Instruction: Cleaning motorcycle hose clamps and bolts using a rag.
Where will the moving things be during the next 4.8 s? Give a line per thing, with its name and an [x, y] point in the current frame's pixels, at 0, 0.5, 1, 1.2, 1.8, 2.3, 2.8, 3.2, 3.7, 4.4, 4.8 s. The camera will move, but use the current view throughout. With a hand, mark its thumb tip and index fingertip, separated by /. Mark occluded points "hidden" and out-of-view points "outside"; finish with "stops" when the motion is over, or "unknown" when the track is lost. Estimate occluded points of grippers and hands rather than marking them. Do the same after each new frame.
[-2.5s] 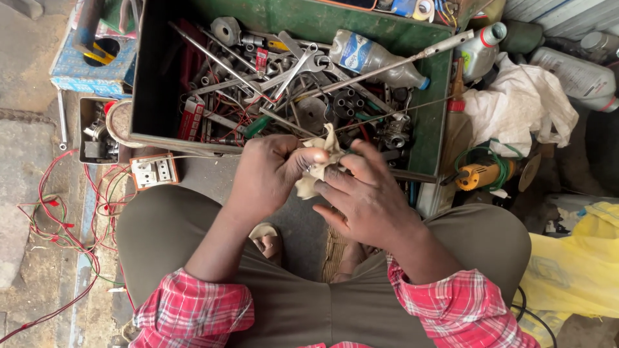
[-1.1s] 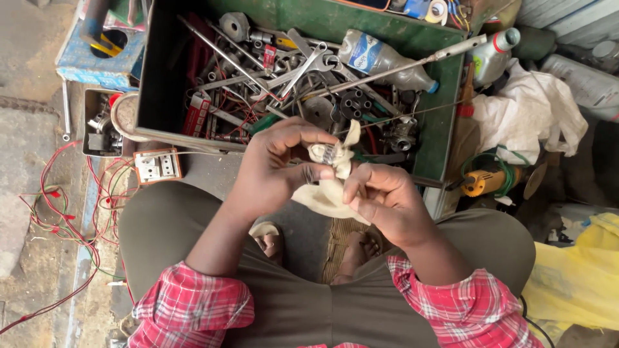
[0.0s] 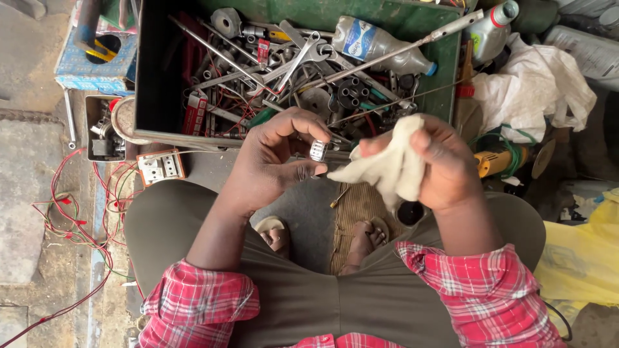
cream cloth rag: [392, 166] [326, 181] [310, 214] [382, 136] [362, 161] [355, 147] [357, 172] [347, 187] [358, 176] [369, 165] [337, 198]
small slotted metal ring (needle bearing): [317, 151] [335, 154] [311, 159] [311, 152] [321, 134] [339, 146] [326, 138] [326, 155] [330, 157] [332, 155] [330, 151]
left hand: [324, 173]/[326, 143] [330, 168]/[338, 143] [331, 156]/[336, 144] [323, 142]/[327, 147] [302, 120]/[305, 129] [335, 155]/[330, 126] [325, 151]/[325, 123] [325, 163]/[331, 143] [332, 165]/[334, 141] [330, 160]/[334, 148] [331, 162]/[338, 145]
right hand: [413, 146]/[391, 136] [334, 192]/[328, 173] [333, 189]/[325, 177] [342, 172]/[326, 152] [381, 141]/[360, 127] [347, 147]/[355, 139] [369, 151]/[367, 136] [337, 174]/[330, 151] [340, 180]/[331, 156] [336, 180]/[334, 165] [347, 197]/[340, 175]

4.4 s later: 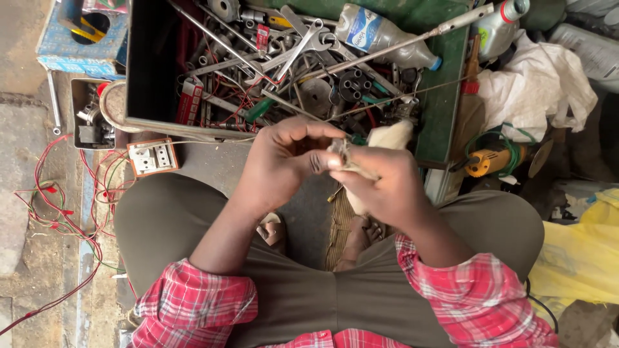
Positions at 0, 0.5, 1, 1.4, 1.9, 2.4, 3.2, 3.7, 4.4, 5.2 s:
cream cloth rag: [375, 159] [342, 193] [347, 199] [372, 174] [381, 166] [364, 141] [359, 185] [362, 158] [368, 190] [361, 181]
small slotted metal ring (needle bearing): [338, 148] [337, 144] [352, 162] [330, 152] [334, 136] [344, 148] [353, 156] [351, 150] [362, 154] [358, 150]
left hand: [335, 154]/[339, 141] [337, 156]/[345, 138] [360, 183]/[364, 146] [334, 148]/[341, 136] [331, 145]/[323, 131] [338, 157]/[341, 144] [334, 169]/[347, 155] [343, 161]/[342, 154] [355, 167]/[355, 153] [344, 164]/[353, 151]
right hand: [340, 174]/[338, 159] [352, 192]/[345, 169] [365, 161]/[362, 168] [402, 130]/[375, 138] [425, 117]/[398, 120] [352, 153]/[358, 143] [355, 159]/[355, 152] [357, 156]/[368, 154] [357, 156]/[362, 150] [360, 158]/[361, 150]

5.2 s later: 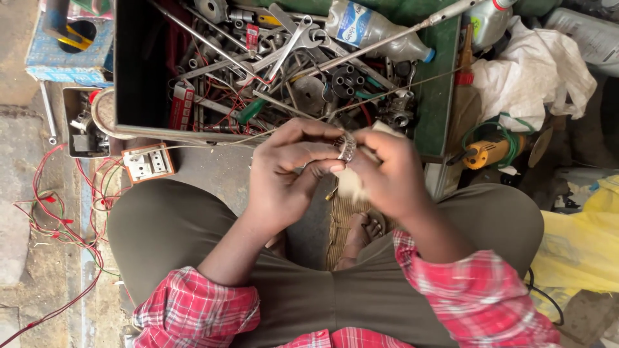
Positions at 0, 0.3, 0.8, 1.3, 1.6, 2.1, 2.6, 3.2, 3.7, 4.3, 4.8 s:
cream cloth rag: [354, 179] [360, 184] [352, 148] [337, 210] [328, 173] [359, 162] [354, 164] [355, 159] [331, 148] [427, 211] [338, 154]
small slotted metal ring (needle bearing): [347, 148] [332, 145] [325, 153] [341, 157] [325, 155] [319, 127] [336, 136] [307, 120] [257, 111] [294, 113] [325, 138]
left hand: [334, 163]/[342, 149] [324, 161]/[327, 148] [315, 140]/[334, 143] [339, 166]/[345, 147] [325, 142]/[332, 152] [306, 121]/[314, 129] [332, 146]/[334, 147] [308, 131]/[311, 127] [303, 132]/[284, 127] [275, 111]/[291, 130] [317, 150]/[320, 120]
right hand: [351, 155]/[353, 147] [411, 142]/[379, 144] [354, 156]/[342, 145] [358, 168]/[339, 157] [338, 169]/[336, 165] [378, 150]/[377, 90] [360, 150]/[369, 139] [352, 157]/[366, 143] [365, 151]/[375, 121] [507, 204]/[471, 200] [339, 174]/[337, 155]

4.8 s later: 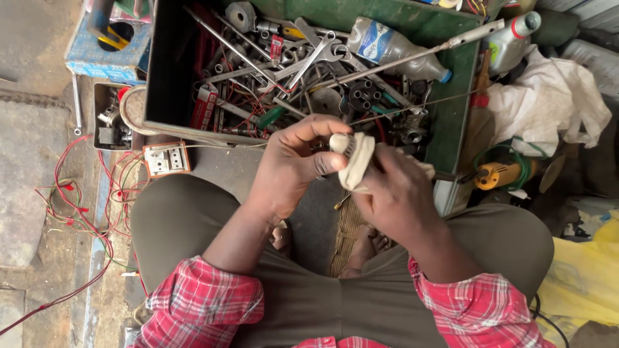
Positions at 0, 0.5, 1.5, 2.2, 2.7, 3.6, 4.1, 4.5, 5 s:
cream cloth rag: [358, 162] [355, 199] [352, 178] [348, 172] [371, 182] [359, 153] [392, 169] [356, 183] [355, 141]
small slotted metal ring (needle bearing): [349, 146] [361, 141] [355, 154] [355, 150] hidden hidden [379, 153] hidden hidden
left hand: [341, 157]/[345, 129] [344, 149]/[359, 118] [340, 163]/[355, 118] [343, 155]/[354, 124] [372, 153]/[384, 138] [369, 125]/[375, 124] [373, 180]/[393, 175] [357, 157]/[380, 131] [362, 122]/[368, 122]
right hand: [358, 182]/[358, 164] [343, 205]/[343, 165] [345, 196]/[346, 175] [344, 189]/[344, 165] [362, 192]/[370, 170] [355, 181]/[360, 145] [392, 179]/[413, 152] [352, 196]/[344, 178] [356, 173]/[367, 148]

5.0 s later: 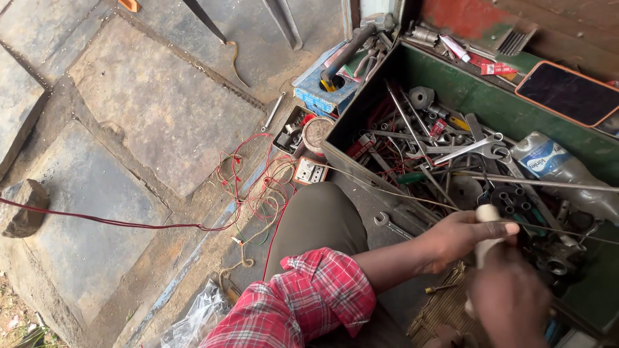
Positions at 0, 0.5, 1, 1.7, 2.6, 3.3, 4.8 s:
cream cloth rag: [487, 242] [466, 282] [491, 251] [508, 258] [507, 288] [526, 280] [523, 276]
small slotted metal ring (needle bearing): hidden hidden hidden hidden [515, 237] [490, 215] [502, 224]
left hand: [510, 226]/[509, 232] [510, 237]/[531, 254] [499, 228]/[517, 224] [477, 193]/[486, 188] [499, 233]/[502, 238] [486, 227]/[491, 223] [496, 233]/[497, 230]
right hand: [475, 269]/[497, 254] [459, 292]/[463, 265] [470, 275]/[492, 259] [486, 279]/[508, 275] [514, 265]/[508, 260] [525, 268]/[523, 245] [519, 270]/[515, 249]

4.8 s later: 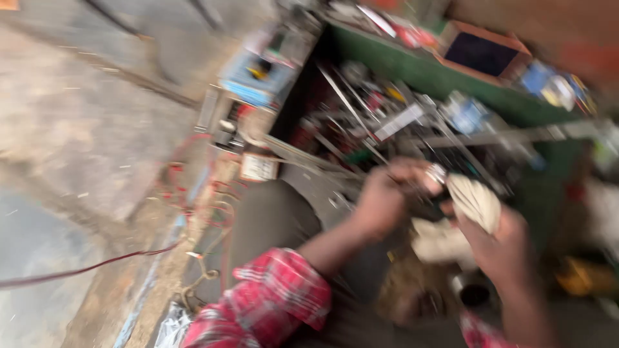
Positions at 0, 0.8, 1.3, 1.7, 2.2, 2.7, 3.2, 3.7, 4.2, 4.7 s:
cream cloth rag: [464, 217] [452, 223] [458, 219] [440, 256] [455, 228] [472, 222] [470, 217] [446, 219] [436, 216] [444, 223]
small slotted metal ring (needle bearing): [436, 175] [441, 194] [425, 206] [454, 211] [424, 214] [443, 189] [439, 197] [430, 191] [423, 185] hidden
left hand: [433, 185]/[433, 182] [435, 209]/[454, 181] [424, 199]/[436, 208] [451, 223]/[469, 201] [428, 193]/[421, 221] [431, 191]/[445, 172] [431, 192]/[440, 193] [436, 210]/[442, 197] [424, 197]/[434, 188] [431, 210]/[441, 204]
right hand: [459, 213]/[453, 195] [443, 236]/[442, 213] [437, 224]/[440, 213] [463, 224]/[457, 222] [438, 228]/[439, 219] [496, 211]/[477, 196] [471, 222]/[472, 192] [438, 233]/[443, 200] [425, 231]/[436, 210] [424, 229]/[439, 208]

